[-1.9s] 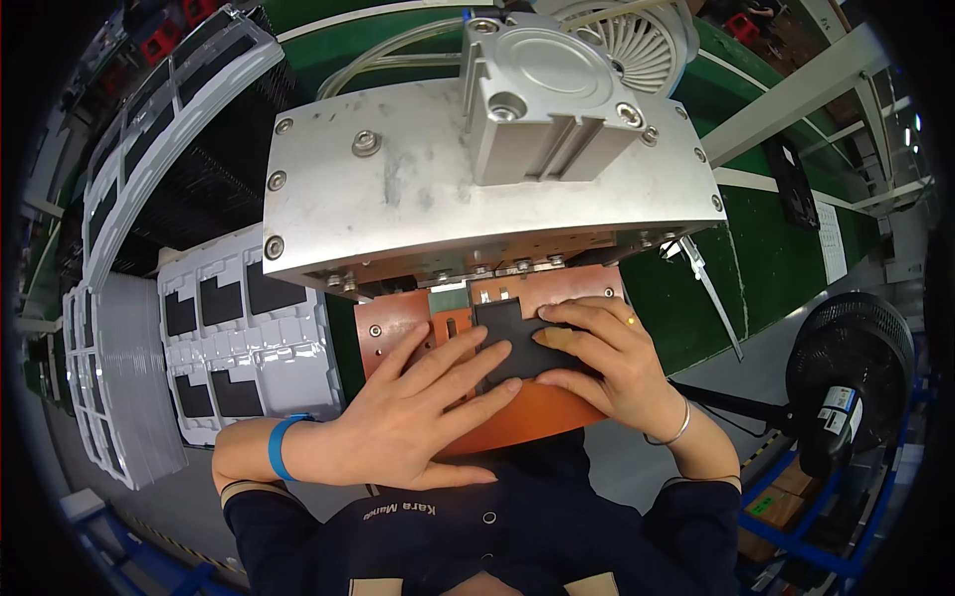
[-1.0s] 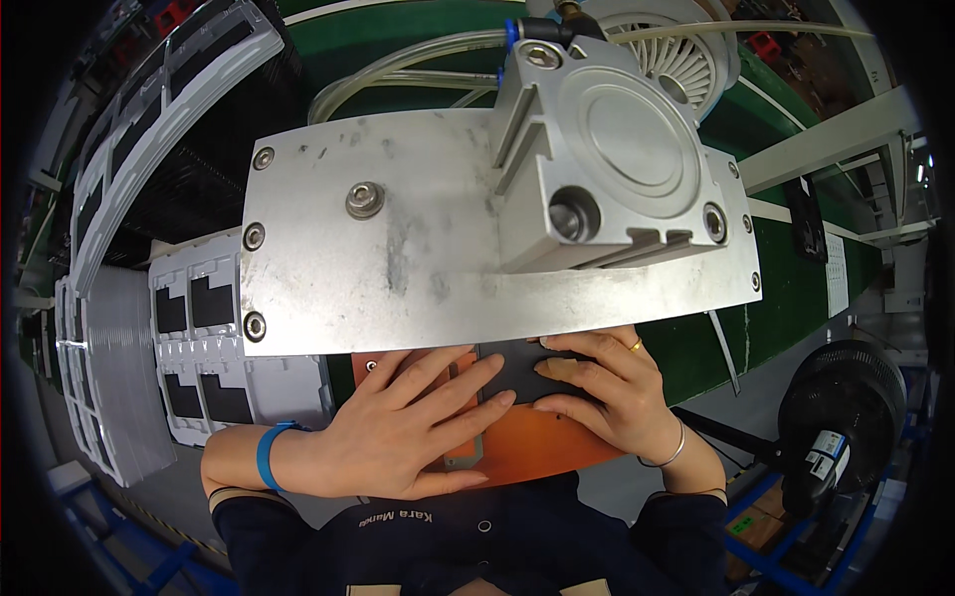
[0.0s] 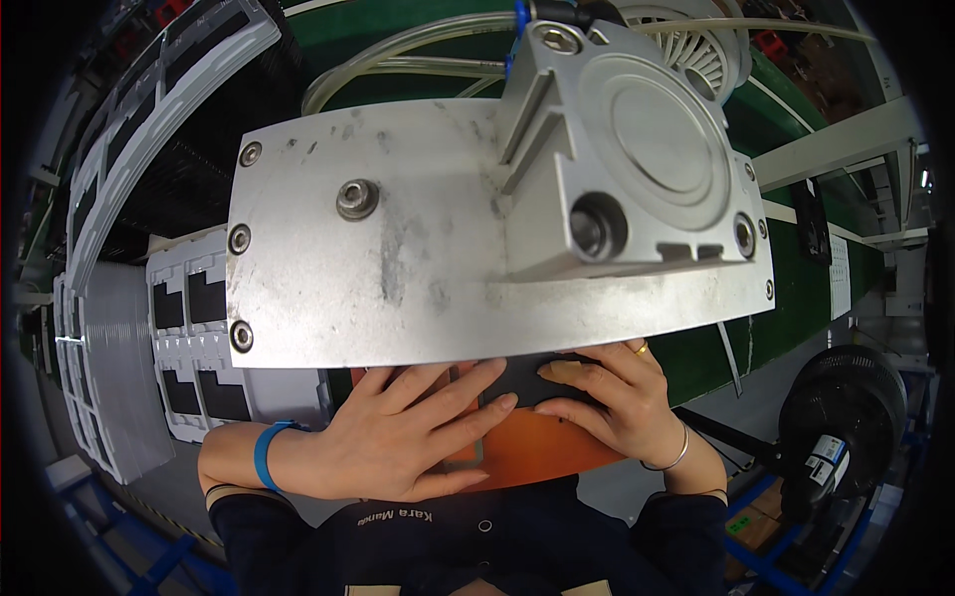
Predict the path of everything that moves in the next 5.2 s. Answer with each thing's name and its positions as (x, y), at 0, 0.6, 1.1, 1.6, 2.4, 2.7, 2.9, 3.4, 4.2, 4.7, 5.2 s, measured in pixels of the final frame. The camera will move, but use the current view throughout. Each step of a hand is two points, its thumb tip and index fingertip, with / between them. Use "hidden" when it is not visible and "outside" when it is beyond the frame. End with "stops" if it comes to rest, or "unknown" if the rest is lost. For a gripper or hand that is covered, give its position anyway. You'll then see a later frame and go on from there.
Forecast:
black L-shaped battery cell: (524, 380) (550, 375) (535, 436) (243, 381) (193, 378) (193, 377) (178, 381) (172, 403) (63, 420) (102, 169) (83, 209)
white tray of battery cells: (224, 340) (224, 340) (224, 340) (224, 340) (224, 340) (236, 341) (222, 343) (214, 351) (57, 302) (160, 87) (135, 113)
left hand: (477, 475)/(502, 407) (488, 436)/(493, 382) (505, 451)/(497, 445) (224, 386)/(230, 394) (171, 367)/(171, 373) (167, 373)/(168, 368) (143, 360)/(154, 358) (128, 358)/(137, 337) unknown
right hand: (545, 412)/(551, 375) (570, 408)/(585, 365) (560, 391)/(560, 391) (563, 395)/(575, 396) (551, 397)/(556, 391) (542, 403)/(547, 398) (544, 403)/(551, 398) (543, 401)/(548, 396) (542, 394)/(546, 386) (538, 397)/(540, 388) (551, 395)/(550, 383)

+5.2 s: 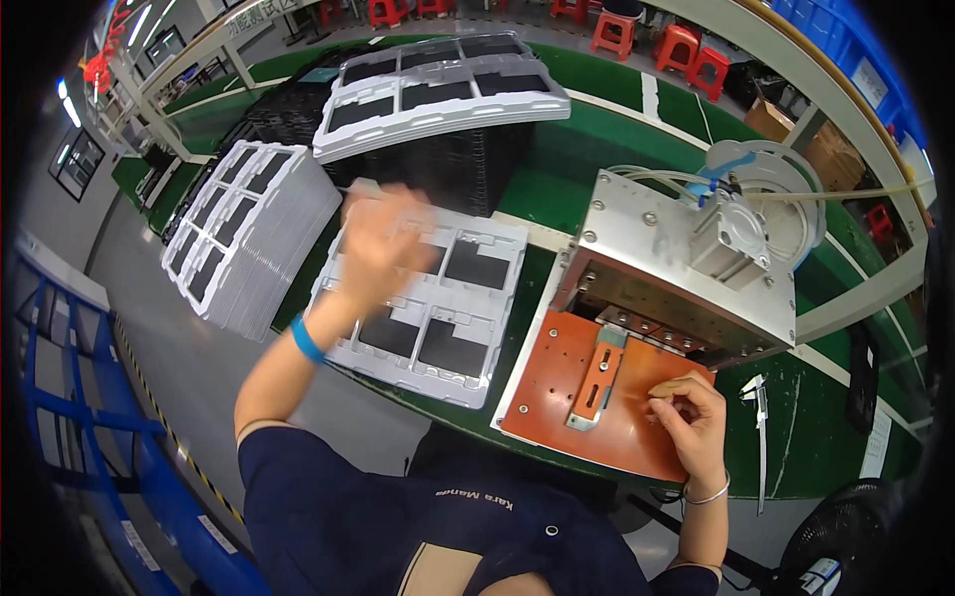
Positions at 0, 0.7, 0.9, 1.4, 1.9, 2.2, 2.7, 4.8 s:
black L-shaped battery cell: (477, 265) (461, 259) (457, 261) (474, 330) (634, 402) (632, 401) (629, 394) (642, 395)
black L-shaped battery cell: (362, 239) (362, 239) (362, 239) (372, 235) (418, 288) (410, 287) stops
left hand: (423, 255)/(432, 226) (400, 390)/(420, 361) (384, 325)/(393, 294) (390, 216)/(381, 217) (439, 264)/(422, 267) (545, 420)/(552, 387) unknown
right hand: (649, 405)/(650, 396) (482, 270)/(486, 256) (473, 276)/(487, 249) (515, 349)/(516, 328) (647, 406)/(653, 387) (642, 395)/(644, 377) (634, 396)/(634, 365) (631, 425)/(649, 389)

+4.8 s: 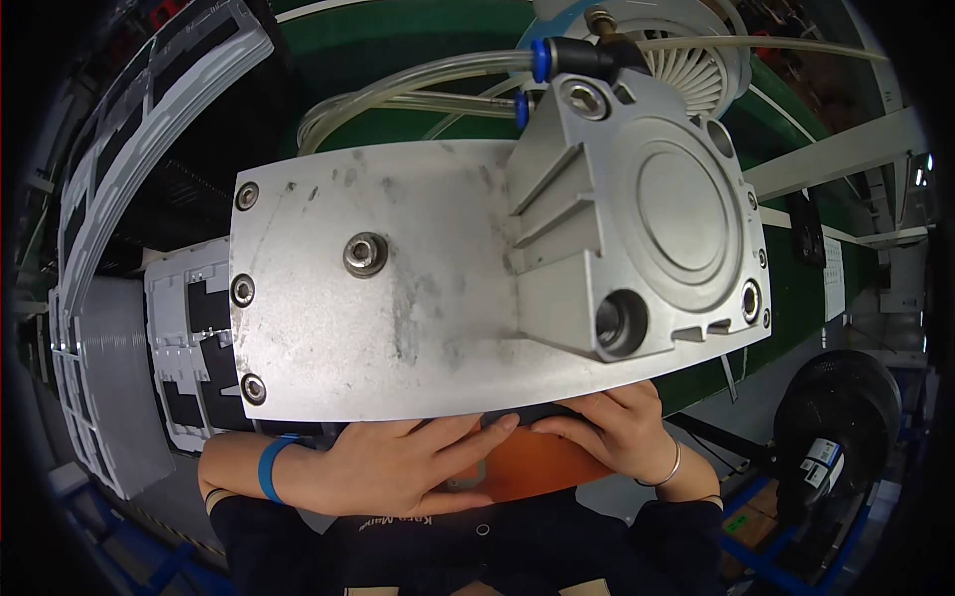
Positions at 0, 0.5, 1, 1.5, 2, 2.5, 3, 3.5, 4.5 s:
black L-shaped battery cell: (534, 413) (527, 410) (523, 383) (577, 398) (580, 439) (557, 465) (552, 491) (486, 510) (180, 294)
left hand: (484, 502)/(503, 426) (482, 505)/(500, 429) (486, 492)/(503, 419) (505, 440)/(504, 409) (566, 431)/(539, 440) (537, 457)/(523, 460) (530, 483)/(503, 492) (464, 498)/(419, 515) (163, 294)/(153, 306)
right hand: (538, 431)/(545, 387) (536, 431)/(549, 389) (541, 419)/(549, 392) (590, 407)/(612, 366) (578, 377)/(565, 365) (608, 329)/(607, 316) (567, 420)/(561, 427) (506, 449)/(505, 452) (256, 368)/(236, 337)

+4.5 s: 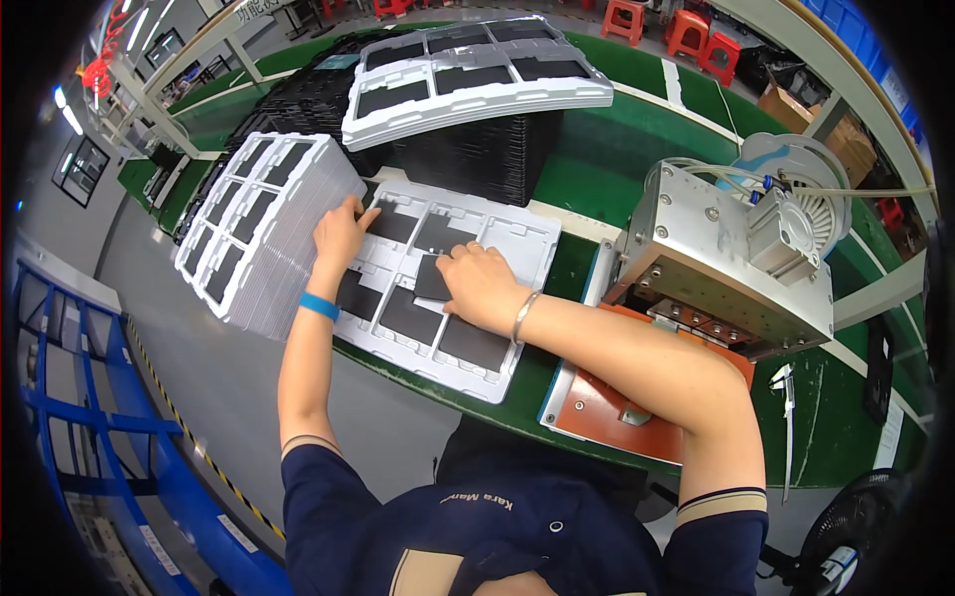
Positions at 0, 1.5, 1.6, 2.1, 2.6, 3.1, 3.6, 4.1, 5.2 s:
black L-shaped battery cell: (436, 279) (669, 396) (669, 396) (672, 392) (684, 368) (679, 373) (678, 384) (679, 381) (681, 369)
left hand: (375, 212)/(356, 216) (609, 479)/(655, 421) (610, 480)/(653, 424) (608, 479)/(649, 425) (621, 458)/(658, 389) (625, 456)/(654, 399) (620, 457)/(655, 401) (620, 454)/(656, 401) (621, 449)/(656, 398)
right hand: (450, 305)/(448, 273) (677, 393)/(678, 364) (676, 391)/(676, 362) (678, 391)/(686, 360) (681, 409)/(695, 378) (679, 413)/(692, 383) (677, 417)/(690, 386) (678, 413)/(691, 389) (681, 408)/(696, 386)

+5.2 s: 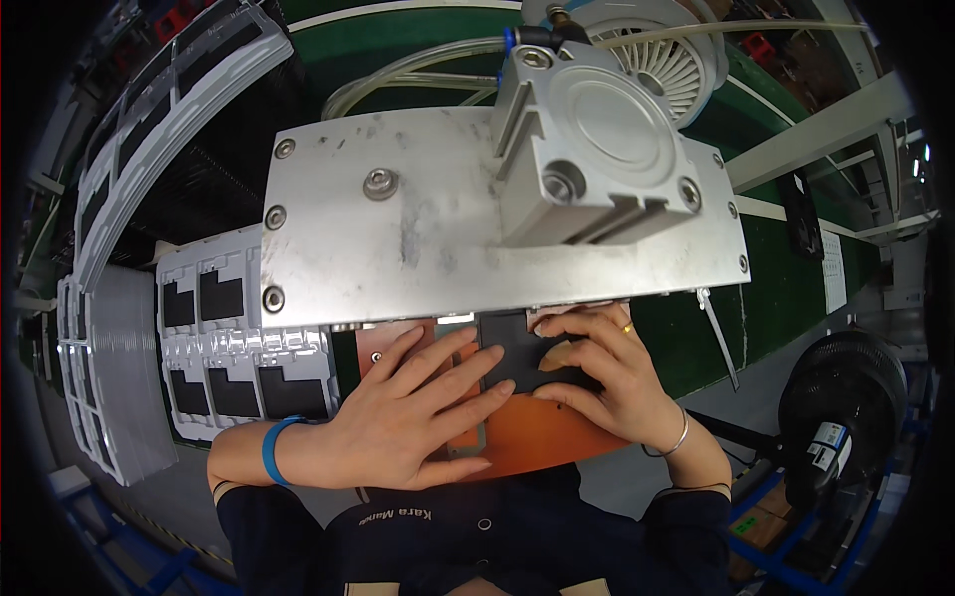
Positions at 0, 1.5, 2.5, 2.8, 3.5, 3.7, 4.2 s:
black L-shaped battery cell: (519, 353) (462, 391) (460, 397) (458, 396) (456, 391) (426, 409) (293, 277)
silver digital caliper: (716, 328) (723, 310) (621, 375) (628, 382) (616, 385) (657, 376) (715, 297)
left hand: (482, 467)/(503, 394) (486, 420)/(492, 396) (483, 425)/(500, 391) (484, 428)/(494, 396) (482, 423)/(494, 392) (421, 441)/(439, 413) (270, 303)/(274, 266)
right hand: (543, 394)/(550, 364) (722, 346)/(741, 309) (616, 399)/(647, 361) (619, 408)/(651, 371) (612, 413)/(644, 376) (655, 403)/(687, 364) (709, 301)/(720, 295)

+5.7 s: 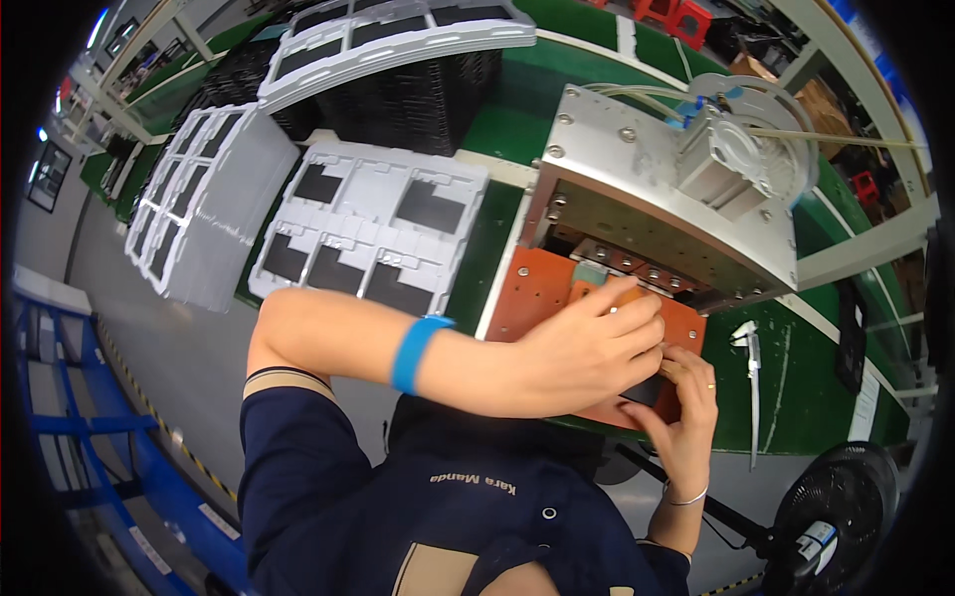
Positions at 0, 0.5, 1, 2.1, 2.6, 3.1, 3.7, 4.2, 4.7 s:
black L-shaped battery cell: (645, 384) (612, 357) (598, 364) (604, 344) (600, 361) (597, 375) (598, 385) (602, 363) (646, 356)
black L-shaped battery cell: (334, 273) (342, 274) (400, 263) (439, 244) stops
left hand: (620, 361)/(639, 344) (366, 258)/(357, 257) (434, 228)/(407, 237) (555, 427)/(600, 351) (554, 425)/(596, 356) (559, 421)/(595, 356) (551, 421)/(592, 360) (561, 412)/(598, 355) (569, 372)/(608, 316)
right hand: (628, 406)/(663, 371) (631, 355)/(636, 332) (622, 340)/(619, 309) (620, 364)/(637, 333) (619, 368)/(636, 341) (615, 373)/(634, 344) (618, 371)/(637, 340) (618, 368)/(637, 341) (650, 369)/(673, 353)

